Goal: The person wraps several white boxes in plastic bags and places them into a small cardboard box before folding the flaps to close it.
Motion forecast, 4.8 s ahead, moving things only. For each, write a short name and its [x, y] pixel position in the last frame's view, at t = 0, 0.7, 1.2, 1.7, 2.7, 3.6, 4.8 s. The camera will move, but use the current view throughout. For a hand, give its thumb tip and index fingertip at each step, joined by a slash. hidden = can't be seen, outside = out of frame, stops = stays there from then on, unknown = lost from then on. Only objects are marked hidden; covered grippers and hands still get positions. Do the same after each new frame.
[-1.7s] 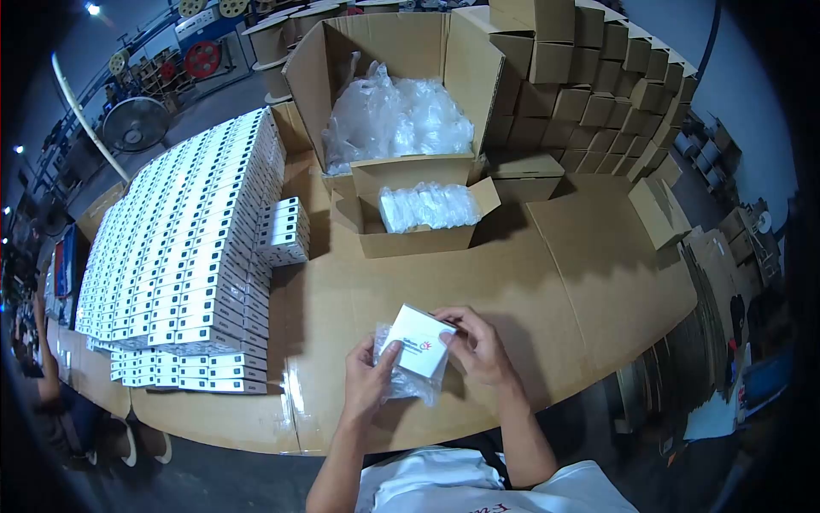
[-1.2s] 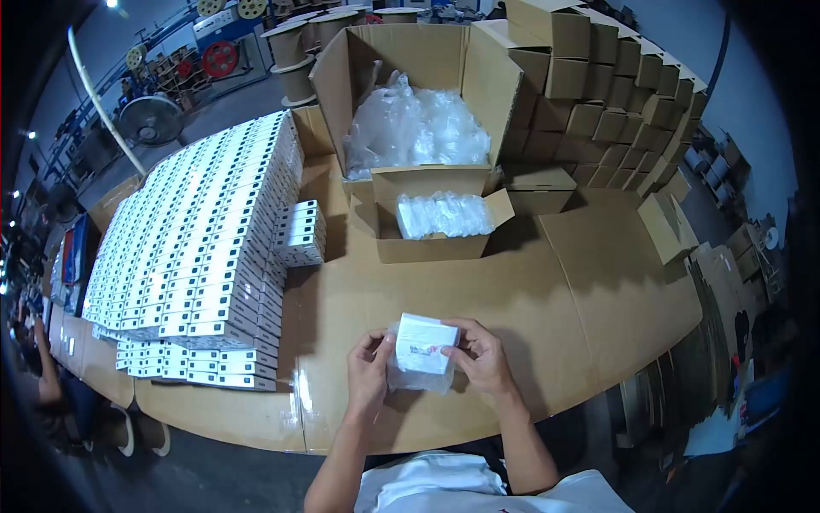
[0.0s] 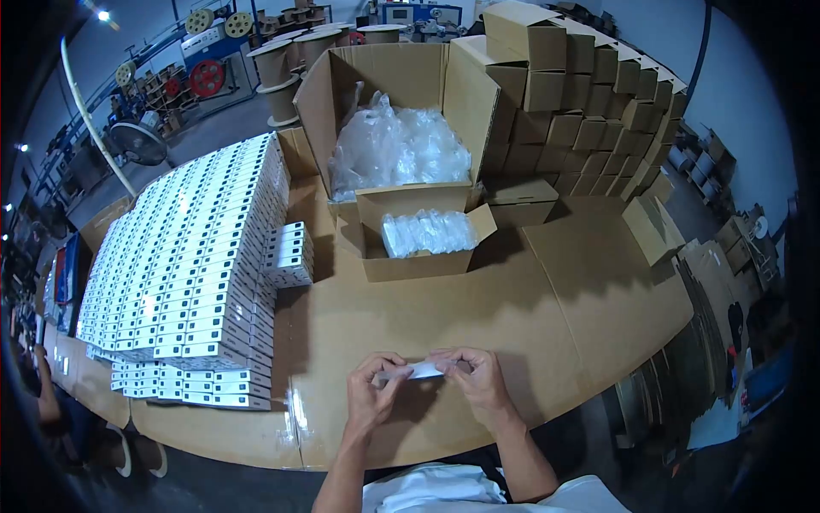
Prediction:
small white product box: [420, 371] [423, 366] [420, 368] [415, 267] [384, 235] stops
clear plastic bag: [418, 369] [416, 365] [417, 368] [415, 264] [384, 233] stops
small white product box: hidden hidden hidden hidden [309, 316] [455, 302] [441, 343]
clear plastic bag: hidden hidden hidden hidden hidden [361, 98] [418, 381]
left hand: [407, 371]/[401, 374] [404, 359]/[395, 348] [405, 378]/[408, 353] [298, 291]/[278, 268] [311, 333]/[278, 317] [354, 106]/[353, 109] [382, 361]/[393, 374]
right hand: [438, 367]/[436, 364] [434, 375]/[433, 354] [437, 375]/[433, 357] [426, 288]/[436, 272] [377, 247]/[382, 237] [466, 305]/[470, 281] [443, 357]/[444, 370]

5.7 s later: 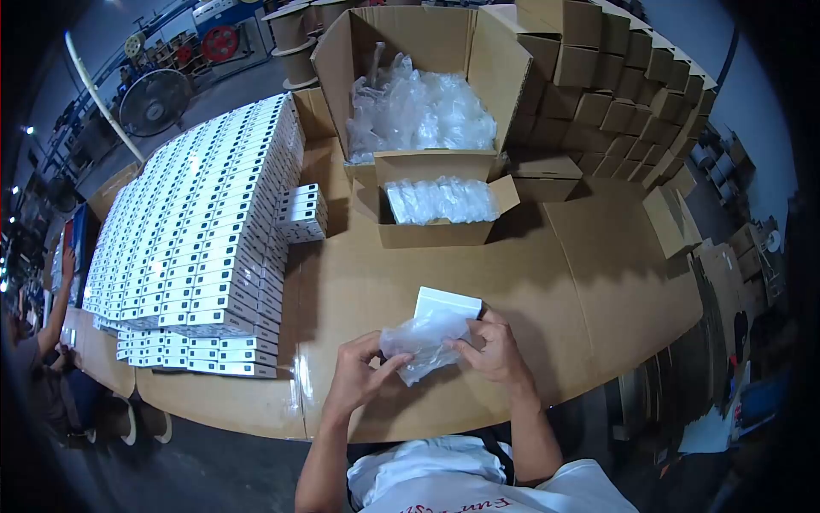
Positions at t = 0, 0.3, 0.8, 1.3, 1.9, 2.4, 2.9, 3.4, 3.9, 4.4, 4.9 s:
small white product box: [446, 313] [446, 310] [443, 323] [442, 316] [435, 293] [440, 310] [430, 327] [425, 343] [428, 341] [430, 352] [430, 347]
left hand: [407, 359]/[402, 353] [406, 349]/[393, 320] [409, 337]/[403, 326] [417, 346]/[400, 321] [418, 355]/[404, 337] [416, 353]/[404, 335] [411, 345]/[410, 333] [390, 329]/[405, 319] [390, 340]/[400, 327] [418, 358]/[407, 357] [414, 337]/[405, 344]
right hand: [447, 344]/[451, 326] [445, 340]/[447, 321] [444, 351]/[449, 335] [439, 347]/[445, 327] [448, 314]/[478, 276] [456, 321]/[477, 293] [447, 324]/[450, 306] [444, 341]/[442, 326] [443, 344]/[450, 310] [448, 350]/[444, 343] [446, 342]/[449, 321]

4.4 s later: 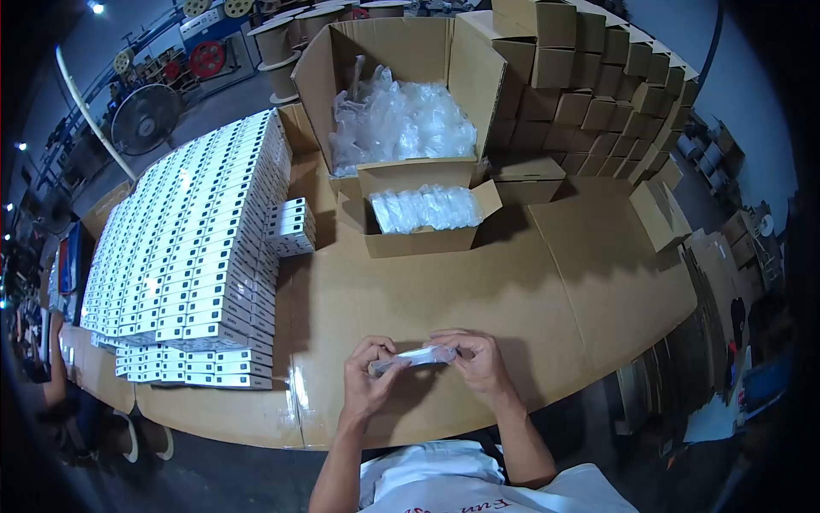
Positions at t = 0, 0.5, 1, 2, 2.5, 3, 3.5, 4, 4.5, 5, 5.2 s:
small white product box: [419, 357] [419, 352] [425, 352] [381, 203] [368, 204] [366, 211] stops
clear plastic bag: [414, 358] [411, 349] [421, 352] [381, 198] [366, 200] [367, 208] stops
small white product box: hidden hidden hidden hidden hidden [285, 251] [291, 276] [418, 336] [470, 301] [486, 286] [485, 255]
clear plastic bag: hidden hidden hidden hidden hidden hidden hidden hidden [355, 103] [371, 72] [387, 119]
left hand: [408, 364]/[397, 363] [403, 343]/[394, 350] [409, 364]/[415, 347] [318, 311]/[305, 293] [297, 252]/[275, 228] [292, 269]/[278, 246] [290, 299]/[285, 294] [386, 351]/[372, 339] [387, 124]/[379, 107] [354, 68]/[352, 65] [371, 121]/[371, 109]
right hand: [437, 354]/[433, 347] [434, 346]/[436, 326] [438, 359]/[436, 339] [387, 224]/[396, 208] [366, 222]/[368, 206] [365, 234]/[371, 223] [349, 252]/[363, 218] [424, 337]/[429, 306] [484, 303]/[472, 300] [497, 301]/[487, 296] [483, 292]/[482, 270]

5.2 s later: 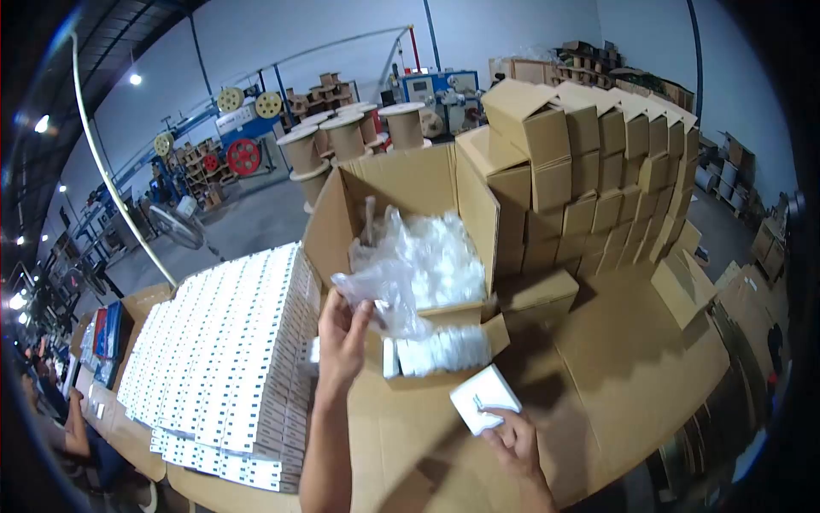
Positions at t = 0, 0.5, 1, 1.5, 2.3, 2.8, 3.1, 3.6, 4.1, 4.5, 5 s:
small white product box: [484, 400] [447, 422] [431, 448] [455, 432] [433, 452] [435, 456] [439, 450] [443, 451] [438, 459] [446, 453] [441, 453]
clear plastic bag: [383, 299] [428, 460] [419, 482] [431, 470] [416, 471] [416, 479] [416, 476] [430, 471] [422, 472] [411, 472] [407, 469]
left hand: [368, 302]/[368, 290] [396, 454]/[406, 452] [391, 459]/[397, 464] [384, 478]/[386, 464] [399, 480]/[396, 472] [410, 485]/[395, 466] [400, 482]/[368, 472] [414, 474]/[405, 470] [405, 461]/[401, 462] [407, 485]/[388, 450] [418, 488]/[396, 453]
right hand: [481, 433]/[482, 412] [448, 449]/[453, 448] [443, 461]/[437, 464] [467, 445]/[459, 453] [432, 482]/[438, 469] [433, 478]/[442, 475] [433, 475]/[442, 468] [432, 479]/[440, 467] [429, 486]/[433, 476] [438, 480]/[442, 473] [438, 481]/[438, 473]

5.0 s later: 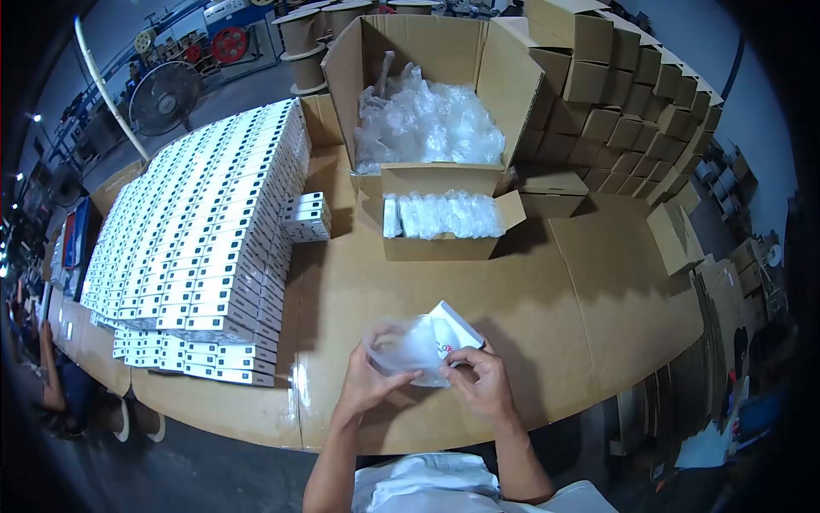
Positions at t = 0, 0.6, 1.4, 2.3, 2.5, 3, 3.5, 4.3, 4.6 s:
small white product box: [450, 332] [438, 306] [424, 332] [431, 349] [429, 356] [434, 359] [433, 357] [439, 335] [412, 203]
clear plastic bag: [409, 351] [426, 357] [423, 347] [427, 346] [427, 353] [430, 355] [427, 356] [435, 332] [413, 196]
left hand: [421, 376]/[397, 331] [431, 370]/[417, 335] [400, 341]/[408, 337] [390, 347]/[403, 350] [424, 364]/[416, 347] [417, 347]/[406, 357] [414, 345]/[400, 348] [406, 345]/[385, 314] [364, 251]/[354, 242]
right hand: [444, 369]/[444, 358] [457, 322]/[483, 289] [439, 348]/[446, 310] [449, 353]/[454, 320] [446, 368]/[443, 346] [452, 352]/[454, 346] [448, 370]/[446, 351] [457, 344]/[457, 326] [422, 231]/[431, 209]

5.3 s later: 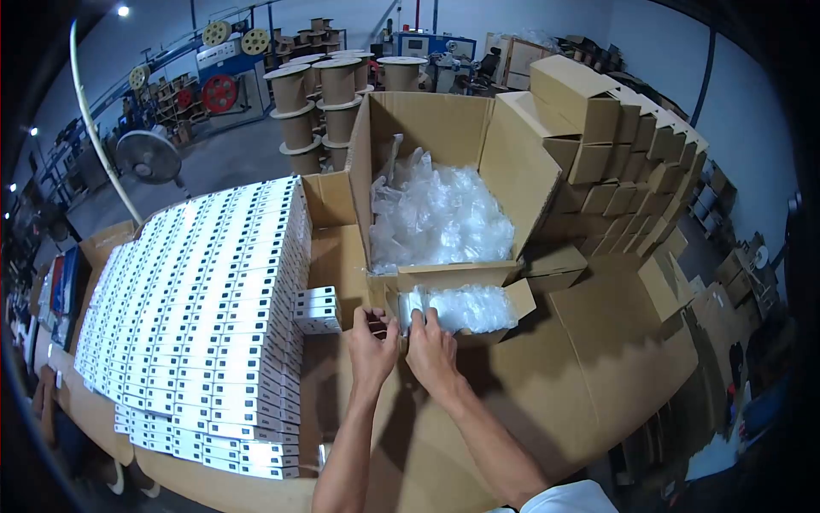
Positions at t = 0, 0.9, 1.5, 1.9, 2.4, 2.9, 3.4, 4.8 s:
small brown cardboard box: [455, 310] [453, 333] [463, 409] [460, 405] [457, 406] [458, 413] stops
left hand: [394, 320]/[379, 315] [394, 351]/[386, 345] [457, 453]/[396, 412] [447, 438]/[397, 400] [445, 443]/[412, 408] [441, 450]/[415, 417] [430, 443]/[411, 431] [426, 445]/[422, 442]
right hand: [415, 333]/[418, 322] [519, 317]/[515, 332] [510, 439]/[527, 388] [483, 432]/[508, 385] [483, 430]/[515, 382] [477, 424]/[501, 385] [472, 447]/[489, 433] [509, 437]/[515, 426]

